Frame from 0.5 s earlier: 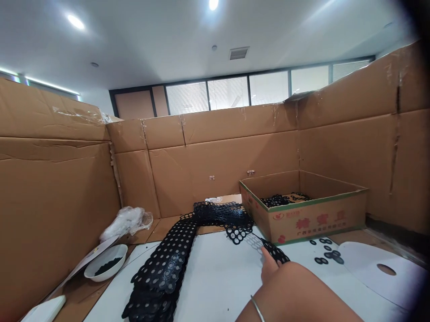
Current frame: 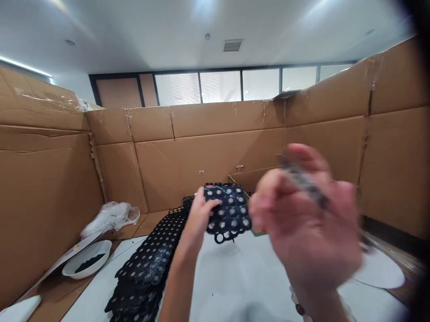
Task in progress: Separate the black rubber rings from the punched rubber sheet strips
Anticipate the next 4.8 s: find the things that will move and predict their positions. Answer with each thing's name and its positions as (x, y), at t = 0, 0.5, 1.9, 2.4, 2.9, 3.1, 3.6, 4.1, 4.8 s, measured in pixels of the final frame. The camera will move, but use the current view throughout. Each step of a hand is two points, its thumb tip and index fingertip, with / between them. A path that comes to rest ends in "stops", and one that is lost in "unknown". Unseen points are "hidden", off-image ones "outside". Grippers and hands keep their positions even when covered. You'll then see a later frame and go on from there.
black punched rubber sheet strip: (226, 211) (208, 221) (216, 215) (221, 206) (228, 210) (228, 219) (224, 216) (222, 220) (234, 227)
flat metal blade tool: (304, 182) (237, 270) (251, 242) (255, 236) (251, 220) (246, 229) (248, 241) (264, 252) (280, 209)
left hand: (211, 189)/(211, 184) (197, 211)/(195, 190) (207, 212)/(202, 181) (219, 218)/(214, 188) (230, 209)/(227, 193) (231, 212)/(228, 192) (224, 214)/(226, 191) (226, 224)/(229, 197) (234, 232)/(225, 190)
right hand: (324, 191)/(283, 172) (212, 252)/(215, 260) (222, 225)/(226, 234) (225, 220)/(228, 225) (227, 207)/(231, 216) (228, 208)/(229, 216) (231, 208)/(235, 223) (231, 216)/(234, 235) (245, 201)/(260, 211)

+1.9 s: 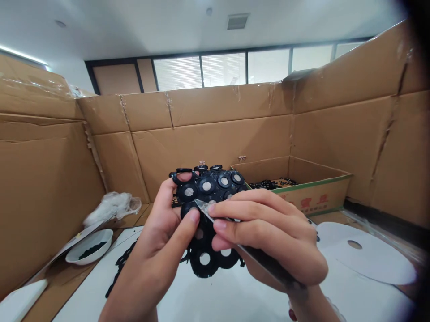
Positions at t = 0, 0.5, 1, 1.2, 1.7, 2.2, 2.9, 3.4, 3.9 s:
black punched rubber sheet strip: (208, 213) (214, 202) (224, 206) (223, 216) (218, 213) (216, 219) (229, 227) (236, 241) (232, 232)
flat metal blade tool: (249, 248) (254, 240) (250, 218) (243, 228) (245, 243) (264, 260) (289, 211) (288, 201) (291, 205)
left hand: (198, 208)/(194, 172) (213, 214)/(208, 181) (226, 205)/(223, 186) (227, 208)/(225, 185) (219, 211)/(222, 184) (221, 222)/(225, 191) (229, 232)/(221, 183) (235, 230)/(232, 197) (247, 231)/(230, 198)
right hand: (214, 227)/(218, 236) (218, 219)/(221, 226) (223, 202)/(227, 213) (224, 204)/(224, 213) (226, 204)/(230, 222) (226, 213)/(229, 238) (243, 197)/(261, 211) (254, 195)/(280, 207) (252, 206)/(267, 214)

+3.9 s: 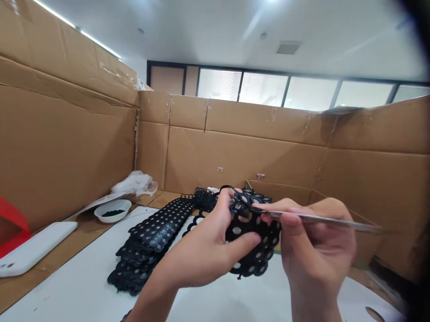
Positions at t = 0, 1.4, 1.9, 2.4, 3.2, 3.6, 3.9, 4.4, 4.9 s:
black punched rubber sheet strip: (252, 228) (238, 240) (225, 218) (230, 181) (251, 194) (241, 193) (242, 194) (255, 216) (235, 206)
flat metal blade tool: (316, 219) hidden (249, 257) (248, 236) (266, 246) (262, 226) (270, 232) (329, 214) (329, 240)
left hand: (266, 232)/(253, 202) (241, 234)/(245, 202) (230, 210)/(233, 186) (223, 203)/(232, 172) (237, 218)/(249, 179) (249, 207)/(247, 182) (251, 204)/(249, 192) (248, 227)/(254, 206) (244, 200)/(243, 193)

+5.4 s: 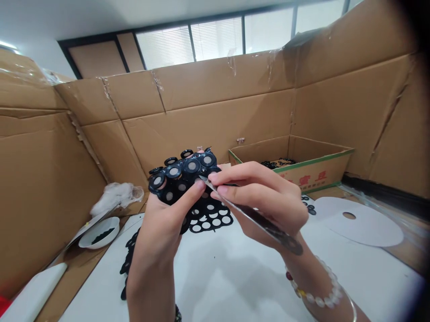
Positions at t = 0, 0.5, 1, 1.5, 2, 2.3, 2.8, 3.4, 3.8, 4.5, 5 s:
black punched rubber sheet strip: (188, 183) (189, 184) (198, 181) (199, 186) (213, 193) (193, 179) (181, 179) (193, 188) (194, 184) (219, 198) (247, 185)
flat metal blade tool: (249, 215) (238, 212) (238, 203) (247, 226) (276, 158) (267, 177) (234, 206) (237, 205) (242, 206) (352, 216) (381, 160)
left hand: (208, 177)/(209, 166) (210, 180)/(213, 167) (220, 184)/(225, 168) (221, 187)/(228, 179) (226, 185)/(225, 171) (214, 171)/(205, 159) (204, 173)/(193, 161) (215, 179)/(225, 180) (212, 184)/(214, 168) (232, 201)/(228, 178) (234, 203)/(232, 180)
right hand: (217, 194)/(218, 203) (214, 192)/(216, 208) (218, 181)/(217, 197) (221, 190)/(217, 205) (245, 160)/(254, 168) (233, 175)/(233, 178) (217, 189)/(212, 203) (218, 183)/(217, 196) (219, 183)/(215, 186) (278, 178)/(273, 186) (306, 147)/(307, 147)

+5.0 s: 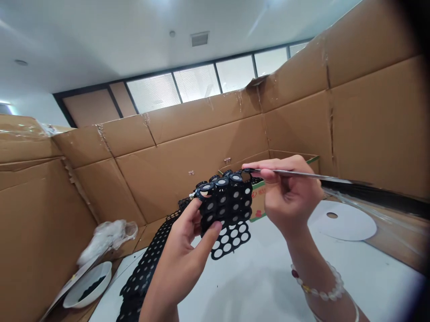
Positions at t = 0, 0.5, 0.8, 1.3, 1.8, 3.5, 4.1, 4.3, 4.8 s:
black punched rubber sheet strip: (226, 204) (224, 210) (221, 206) (211, 211) (196, 218) (216, 221) (201, 210) (196, 212) (186, 215)
flat metal blade tool: (296, 174) (262, 179) (258, 178) (256, 205) (228, 229) hidden (220, 250) (237, 208) (227, 246)
left hand: (220, 220)/(217, 201) (224, 219)/(226, 200) (219, 212)/(220, 203) (213, 217)/(207, 191) (196, 209)/(194, 191) (211, 238)/(199, 199) (207, 215)/(195, 194) (195, 208)/(185, 188) (184, 212)/(168, 187)
right hand: (259, 169)/(255, 171) (241, 174)/(234, 180) (234, 175)/(229, 178) (227, 192)/(216, 197) (207, 218)/(214, 231) unknown

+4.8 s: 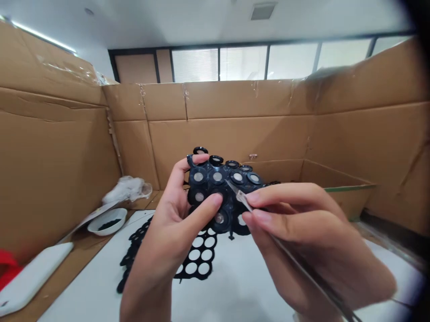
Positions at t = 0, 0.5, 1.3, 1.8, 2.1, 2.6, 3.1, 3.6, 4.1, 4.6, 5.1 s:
black punched rubber sheet strip: (220, 193) (216, 187) (229, 196) (220, 186) (208, 183) (232, 184) (239, 189) (233, 185) (232, 190) (236, 196) (203, 180)
flat metal blade tool: (286, 250) (271, 260) (281, 216) (299, 215) (259, 245) (291, 256) (322, 252) (288, 242) (288, 226) (306, 173) (315, 196)
left hand: (219, 189)/(206, 157) (220, 197)/(206, 157) (240, 193)/(229, 167) (214, 181)/(200, 156) (217, 182)/(195, 153) (240, 187)/(215, 148) (250, 209)/(235, 158) (248, 208)/(273, 161) (241, 201)/(234, 153) (244, 216)/(223, 159) (216, 184)/(168, 132)
right hand: (245, 211)/(245, 226) (240, 219)/(230, 235) (256, 193)/(246, 197) (249, 193)/(251, 203) (234, 211)/(231, 214) (257, 208)/(255, 214) (270, 205)/(267, 224) (254, 196)/(250, 211) (257, 195)/(252, 197) (280, 170)/(280, 181) (272, 186)/(272, 182)

